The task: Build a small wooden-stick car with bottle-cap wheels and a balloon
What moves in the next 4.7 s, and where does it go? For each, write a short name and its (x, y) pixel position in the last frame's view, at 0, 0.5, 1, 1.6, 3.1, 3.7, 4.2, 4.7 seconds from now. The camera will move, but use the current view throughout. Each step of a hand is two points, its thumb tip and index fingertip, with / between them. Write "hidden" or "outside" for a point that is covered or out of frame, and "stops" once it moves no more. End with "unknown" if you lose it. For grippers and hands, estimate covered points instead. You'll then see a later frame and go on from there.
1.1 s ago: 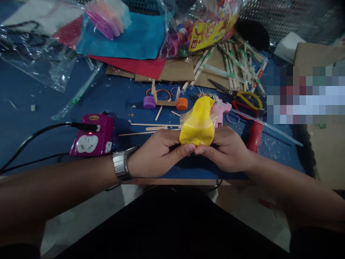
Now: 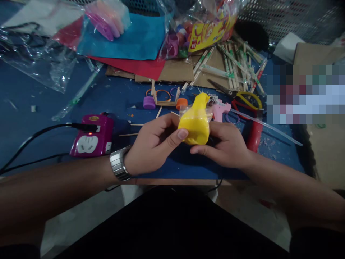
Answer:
yellow clay in clear wrapper: (195, 122) (195, 128) (197, 132) (201, 145) (191, 147) (189, 148) (190, 146) (192, 137)
small yellow clay ball: hidden hidden hidden hidden (219, 138) (206, 134) (218, 121) (219, 126)
left hand: (193, 131)/(188, 133) (190, 134)/(185, 141) (197, 153)/(192, 146) (196, 157)/(190, 154) (186, 156)/(191, 151) (185, 157)/(186, 157) (190, 153)/(195, 131) (195, 148)/(192, 134)
right hand: (189, 154)/(197, 143) (192, 144)/(199, 140) (189, 148)/(202, 143) (199, 166)/(192, 135) (200, 145)/(196, 138) (195, 158)/(193, 135) (217, 110)/(213, 117) (219, 109)/(206, 120)

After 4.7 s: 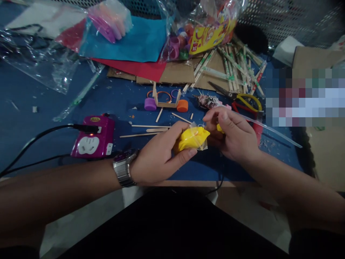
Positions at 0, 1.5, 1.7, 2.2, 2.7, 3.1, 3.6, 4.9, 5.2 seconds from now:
yellow clay in clear wrapper: (192, 139) (186, 147) (186, 151) (187, 151) (186, 136) (187, 140) (187, 141) hidden hidden
small yellow clay ball: (219, 128) (215, 117) (226, 120) (217, 125) (212, 137) (211, 137) (211, 138) (215, 136) (207, 129)
left hand: (195, 150)/(193, 136) (190, 155)/(199, 135) (191, 157)/(198, 139) (183, 157)/(201, 139) (187, 149)/(193, 111) (190, 147)/(195, 121) (192, 146)/(194, 121) (191, 153)/(193, 147) (193, 153)/(194, 143)
right hand: (220, 112)/(207, 122) (210, 117)/(209, 113) (234, 108)/(216, 124) (217, 116)/(213, 121) (190, 157)/(183, 122) (189, 148)/(181, 133) (190, 145)/(182, 125) (210, 136)/(203, 144) (201, 135)/(194, 123)

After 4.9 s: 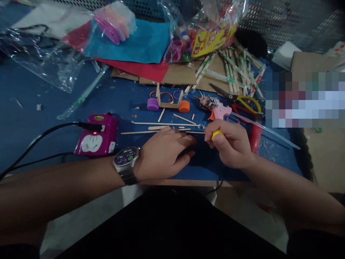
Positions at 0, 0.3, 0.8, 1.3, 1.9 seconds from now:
small yellow clay ball: (217, 135) (208, 129) (212, 142) (215, 130) (218, 132)
left hand: (192, 152)/(194, 147) (194, 152)/(196, 143) (206, 159)/(196, 140) (183, 152)/(194, 147) (139, 101)/(138, 98)
right hand: (212, 135)/(205, 143) (203, 134)/(196, 123) (199, 155)/(199, 144) (201, 132)/(199, 126) (205, 136)/(200, 131)

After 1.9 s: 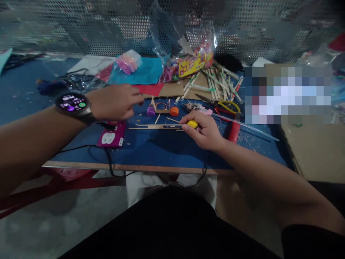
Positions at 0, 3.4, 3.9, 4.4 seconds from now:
left hand: (140, 109)/(141, 108) (200, 89)/(219, 88) (213, 91)/(214, 78) unknown

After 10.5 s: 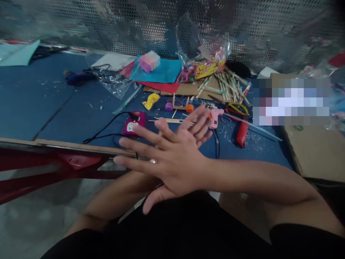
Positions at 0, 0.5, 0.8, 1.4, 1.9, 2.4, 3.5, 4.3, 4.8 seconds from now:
small yellow clay ball: hidden hidden hidden (184, 135) (208, 103) (209, 104) (214, 102) (206, 110) (203, 115)
wooden-stick frame with bottle-cap wheels: (180, 107) (180, 107) (180, 107) (180, 107) (180, 107) (180, 107) (189, 129) stops
left hand: (172, 108)/(198, 109) (189, 126)/(206, 123) unknown
right hand: (146, 195)/(125, 150) (153, 193)/(135, 154) (150, 173)/(136, 132) (183, 147)/(180, 128) (207, 107)/(204, 100) (211, 105)/(205, 100) (217, 98)/(211, 98) (203, 115)/(203, 107) (203, 121)/(200, 110)

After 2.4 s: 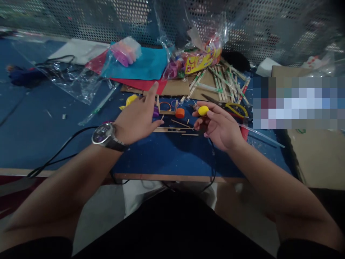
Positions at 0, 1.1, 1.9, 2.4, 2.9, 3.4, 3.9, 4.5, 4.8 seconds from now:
small yellow clay ball: (203, 111) (209, 108) (199, 118) (196, 127) (192, 133) (191, 131) stops
wooden-stick frame with bottle-cap wheels: (167, 112) (180, 138) stops
left hand: (162, 121)/(158, 85) (170, 137)/(183, 114) (167, 141)/(174, 130) (170, 147)/(174, 133) (170, 145)/(174, 137) stops
right hand: (205, 112)/(198, 104) (214, 104)/(205, 101) (195, 126)/(195, 114) (195, 134)/(192, 120) (191, 143)/(188, 127) (194, 135)/(187, 127) (193, 134)/(183, 127) (196, 133)/(187, 122) (192, 135)/(185, 127)

